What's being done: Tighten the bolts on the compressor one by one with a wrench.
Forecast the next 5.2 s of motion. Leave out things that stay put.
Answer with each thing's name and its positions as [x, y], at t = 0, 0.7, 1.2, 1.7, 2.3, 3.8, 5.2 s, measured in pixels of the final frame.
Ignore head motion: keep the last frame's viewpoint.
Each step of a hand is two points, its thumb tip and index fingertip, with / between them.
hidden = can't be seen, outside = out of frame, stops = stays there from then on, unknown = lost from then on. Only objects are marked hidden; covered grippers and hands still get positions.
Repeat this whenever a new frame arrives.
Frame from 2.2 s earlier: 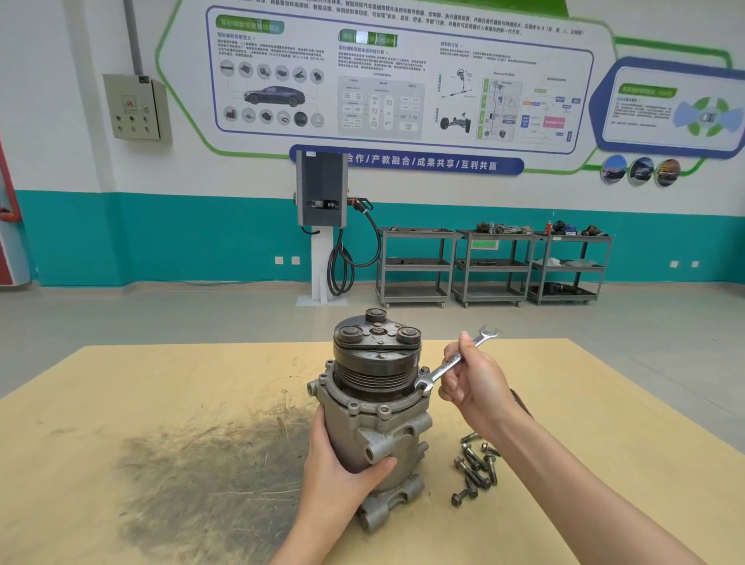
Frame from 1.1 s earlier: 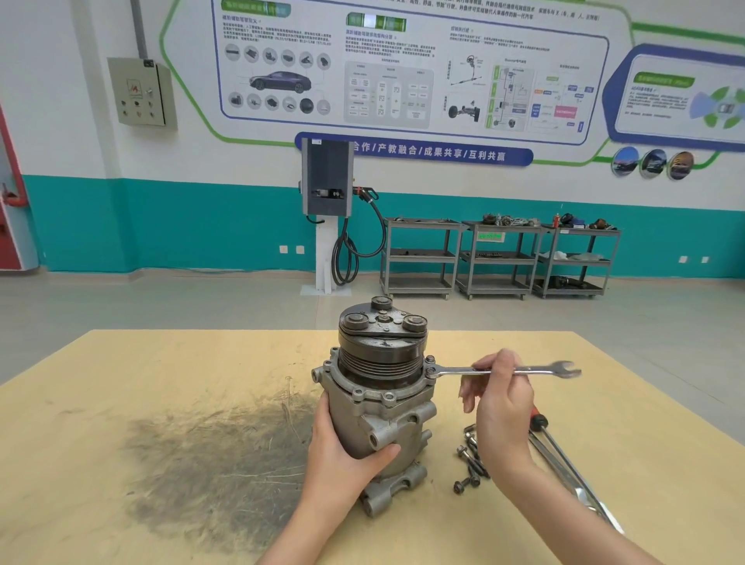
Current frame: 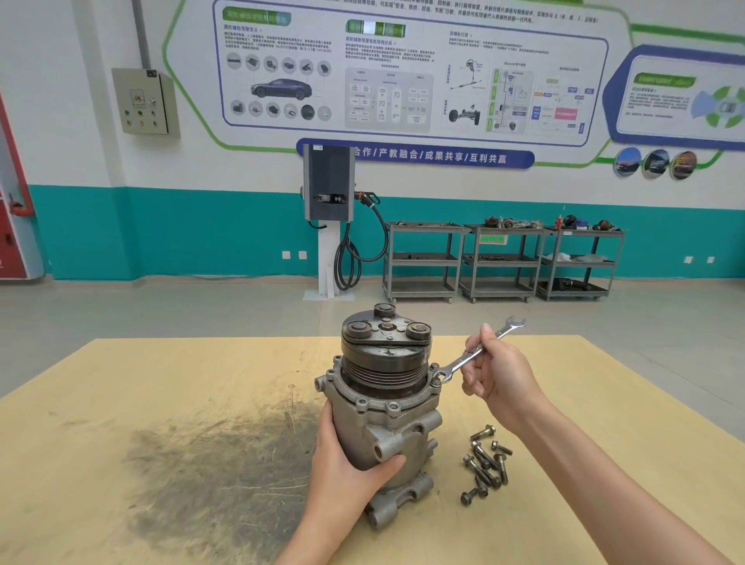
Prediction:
silver open-end wrench: [480, 350] [480, 343] [464, 354] [478, 352] [487, 354] [486, 353] [480, 404]
right hand: [482, 326]/[464, 350] [481, 317]/[464, 345] [463, 329]/[446, 358] [481, 328]/[462, 353] [491, 329]/[470, 355] [491, 329]/[467, 355] [452, 381]/[453, 391]

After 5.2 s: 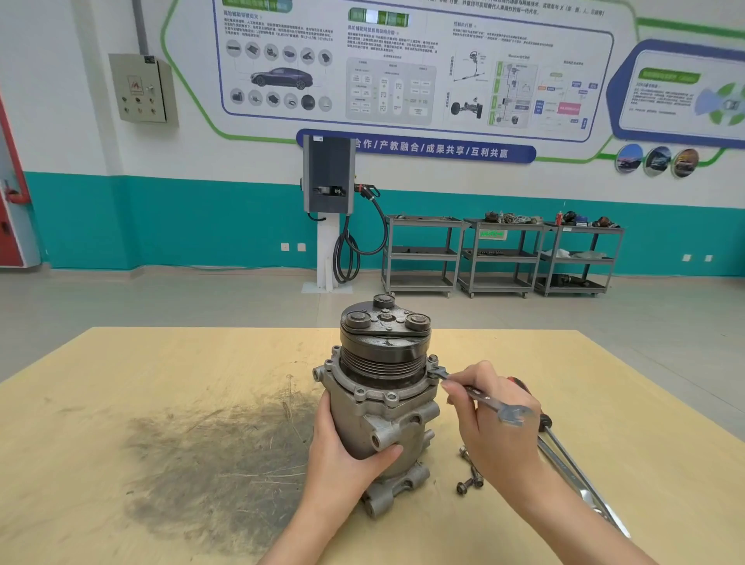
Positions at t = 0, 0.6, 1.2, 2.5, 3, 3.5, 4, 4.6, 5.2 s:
silver open-end wrench: [477, 395] [491, 345] [471, 344] [498, 348] [496, 360] [517, 372] [484, 347] [490, 351] [508, 378]
right hand: [450, 371]/[451, 381] [493, 323]/[467, 346] [473, 323]/[457, 343] [500, 327]/[472, 350] [499, 338]/[468, 362] [511, 345]/[479, 365] [489, 327]/[463, 349] [493, 327]/[467, 354] [486, 356]/[466, 379]

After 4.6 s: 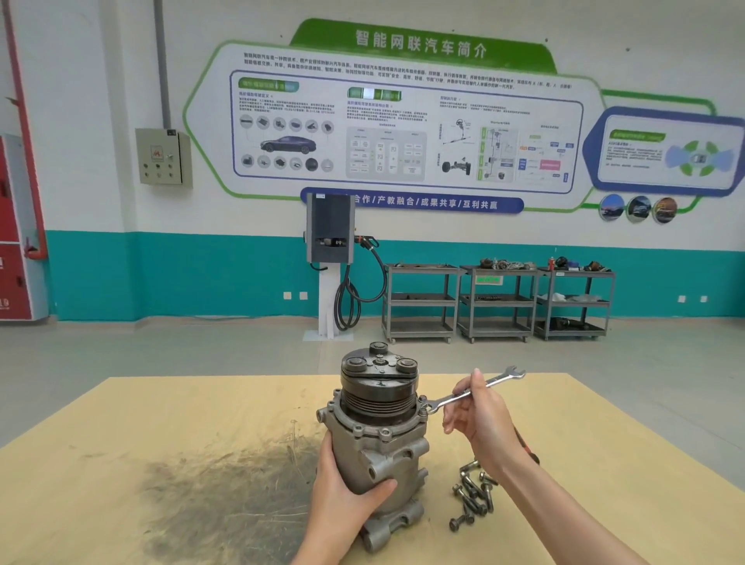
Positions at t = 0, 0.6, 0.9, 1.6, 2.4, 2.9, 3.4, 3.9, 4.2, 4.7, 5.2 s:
silver open-end wrench: [473, 390] [484, 413] [485, 394] [482, 391] [481, 394] [479, 399] [486, 398] [475, 390] [491, 419] [460, 385] [476, 428]
right hand: [474, 369]/[453, 393] [465, 393]/[450, 415] [483, 376]/[458, 400] [476, 374]/[452, 396] [475, 376]/[452, 399] [475, 380]/[449, 401] [483, 380]/[454, 400] [474, 371]/[451, 395] [480, 396]/[455, 414] [458, 366]/[441, 390] [453, 406]/[443, 423]

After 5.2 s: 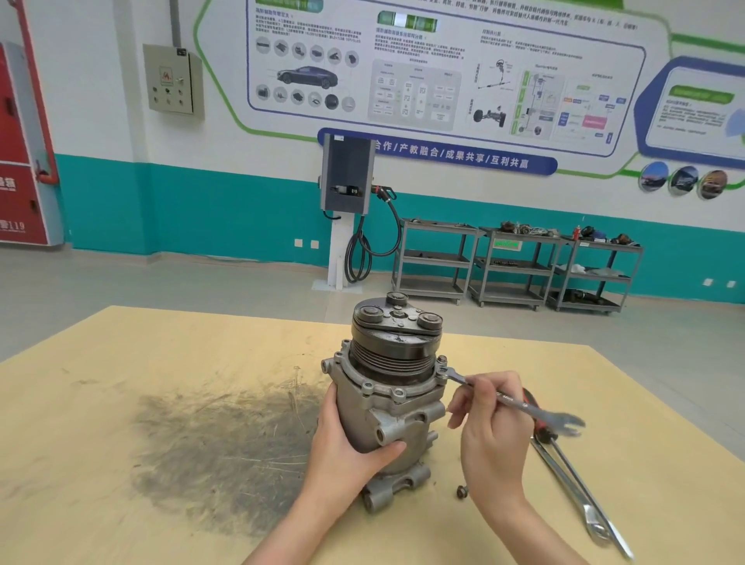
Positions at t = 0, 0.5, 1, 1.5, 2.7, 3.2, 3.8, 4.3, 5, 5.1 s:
silver open-end wrench: [510, 401] [489, 350] [517, 401] [495, 358] [531, 373] [498, 357] [508, 407] [560, 374] [531, 440] [523, 441]
right hand: [484, 372]/[469, 390] [494, 330]/[470, 352] [497, 364]/[476, 379] [497, 338]/[472, 357] [521, 345]/[488, 364] [497, 332]/[474, 355] [477, 368]/[470, 390] [535, 350]/[508, 364] [521, 434]/[512, 442] [511, 436]/[506, 443]

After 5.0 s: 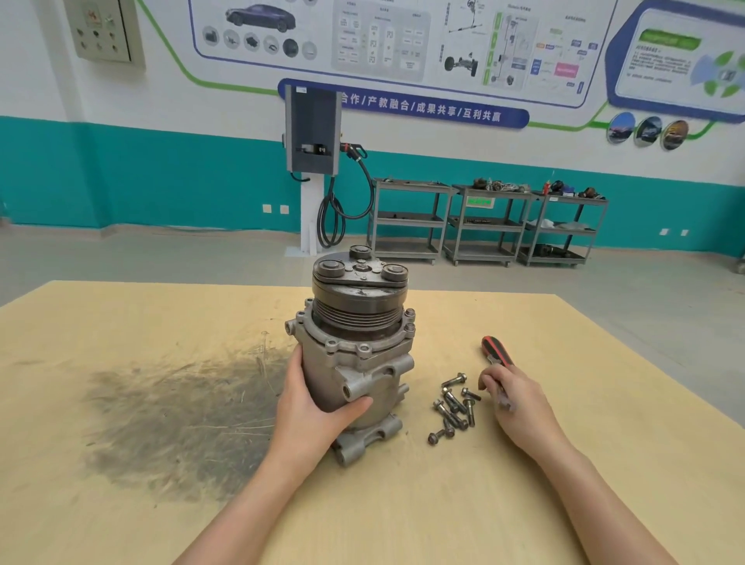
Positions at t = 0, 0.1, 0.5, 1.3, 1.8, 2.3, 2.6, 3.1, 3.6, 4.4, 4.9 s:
silver open-end wrench: [498, 386] [491, 387] [481, 387] [471, 345] [435, 336] [421, 342] [442, 329] [428, 332] [423, 320] [444, 325] [435, 343]
short steel bolt: [470, 395] [470, 395] [468, 394] [436, 328] [393, 330] [392, 337] hidden hidden hidden [404, 307] [399, 321]
left hand: [368, 402]/[317, 337] [368, 402]/[317, 338] [368, 400]/[315, 338] [377, 405]/[308, 328] [394, 408]/[304, 336] [396, 398]/[303, 339] [394, 402]/[301, 338] [386, 402]/[304, 343] [376, 395]/[293, 357] [375, 399]/[298, 351] [374, 396]/[304, 354]
right hand: [489, 381]/[481, 389] [480, 384]/[475, 390] [463, 389]/[457, 382] [441, 321]/[440, 320] [390, 326]/[398, 319] [377, 345]/[391, 333] [419, 308]/[423, 312] [415, 304]/[413, 319] [393, 292]/[387, 304] [413, 305]/[398, 304] [395, 327]/[393, 319]

